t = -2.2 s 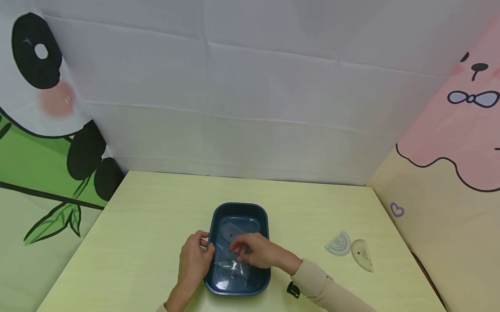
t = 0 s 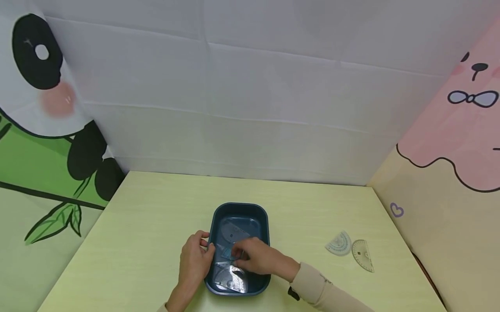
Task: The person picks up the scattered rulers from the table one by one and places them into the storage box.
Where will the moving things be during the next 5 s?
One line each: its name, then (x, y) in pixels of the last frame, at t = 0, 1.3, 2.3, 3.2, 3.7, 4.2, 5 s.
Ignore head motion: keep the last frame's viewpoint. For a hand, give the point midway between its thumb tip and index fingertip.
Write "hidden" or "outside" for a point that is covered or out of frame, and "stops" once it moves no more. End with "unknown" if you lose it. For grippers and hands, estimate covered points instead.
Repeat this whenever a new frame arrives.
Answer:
right hand: (227, 260) (252, 234) (281, 229) (302, 234) (311, 235) (320, 236) (333, 239)

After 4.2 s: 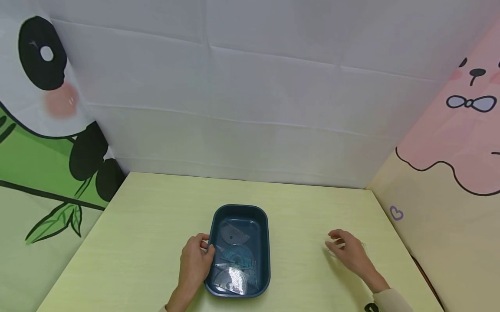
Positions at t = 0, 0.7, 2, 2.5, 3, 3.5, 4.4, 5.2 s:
pale blue protractor: hidden (337, 248) (332, 245) (332, 245) (334, 247) (330, 244) (322, 233) (308, 218)
right hand: (320, 238) (333, 241) (327, 241) (328, 241) (330, 239) (327, 234) (317, 222) (303, 210)

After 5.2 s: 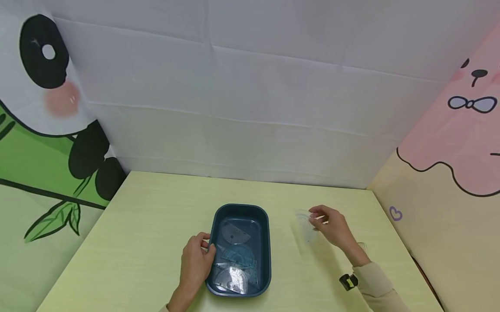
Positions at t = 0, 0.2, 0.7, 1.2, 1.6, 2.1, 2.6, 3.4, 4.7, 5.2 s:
pale blue protractor: (306, 224) (301, 224) (288, 220) (273, 225) (264, 225) (256, 227) (250, 229) (244, 231) (240, 237) (240, 238)
right hand: (303, 215) (298, 214) (285, 211) (271, 214) (263, 215) (254, 216) (247, 218) (240, 221) (240, 231) (241, 228)

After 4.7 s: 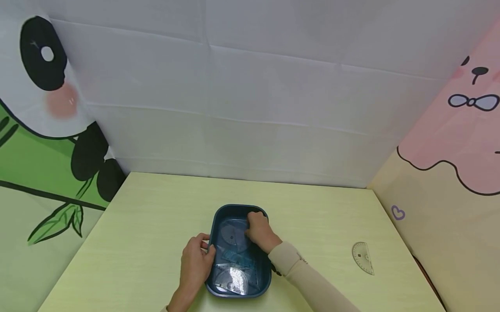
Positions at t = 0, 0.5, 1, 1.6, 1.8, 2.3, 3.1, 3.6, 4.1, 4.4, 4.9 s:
right hand: (241, 229) (242, 225) (241, 220) (252, 214) (257, 213) (269, 215) (289, 222) (303, 227) (310, 230) (316, 232) (324, 236)

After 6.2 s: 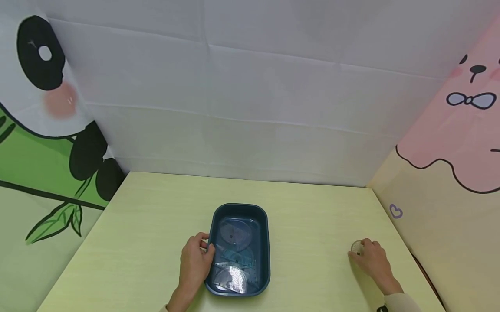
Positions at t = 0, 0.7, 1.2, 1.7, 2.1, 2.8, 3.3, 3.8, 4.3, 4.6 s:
clear protractor with dark markings: (359, 251) (361, 250) (361, 250) (361, 249) (360, 248) (361, 249) (355, 244) (349, 239) (343, 233) (338, 230)
right hand: (348, 247) (353, 251) (355, 251) (355, 251) (356, 248) (358, 244) (353, 240) (346, 235) (339, 231) (334, 228)

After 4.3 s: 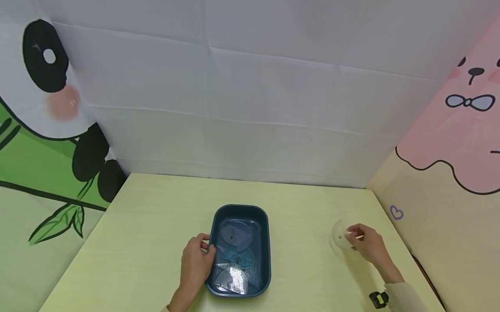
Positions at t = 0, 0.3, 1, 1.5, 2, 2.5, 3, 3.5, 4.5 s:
clear protractor with dark markings: (341, 235) (336, 232) (324, 226) (315, 221) (306, 217) (296, 216) (286, 216) (275, 216) (254, 220)
right hand: (339, 233) (333, 230) (322, 224) (313, 220) (305, 216) (295, 214) (284, 214) (273, 214) (252, 217)

